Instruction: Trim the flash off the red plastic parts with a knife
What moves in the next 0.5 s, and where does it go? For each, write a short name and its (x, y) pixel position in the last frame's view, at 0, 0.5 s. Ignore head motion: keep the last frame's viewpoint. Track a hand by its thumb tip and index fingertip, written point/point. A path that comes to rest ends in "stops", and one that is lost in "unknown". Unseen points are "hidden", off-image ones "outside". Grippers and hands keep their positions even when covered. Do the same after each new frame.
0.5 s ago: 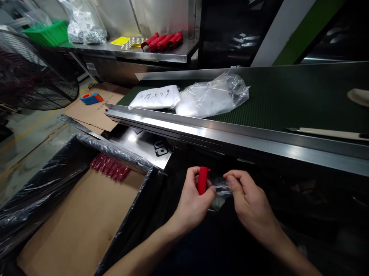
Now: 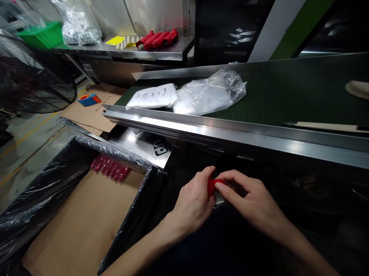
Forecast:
red plastic part: (214, 186) (236, 193)
small clear plastic bag: (218, 197) (208, 174)
left hand: (211, 194)/(213, 168) (203, 175)/(198, 174)
right hand: (216, 186)/(214, 186) (261, 228)/(255, 218)

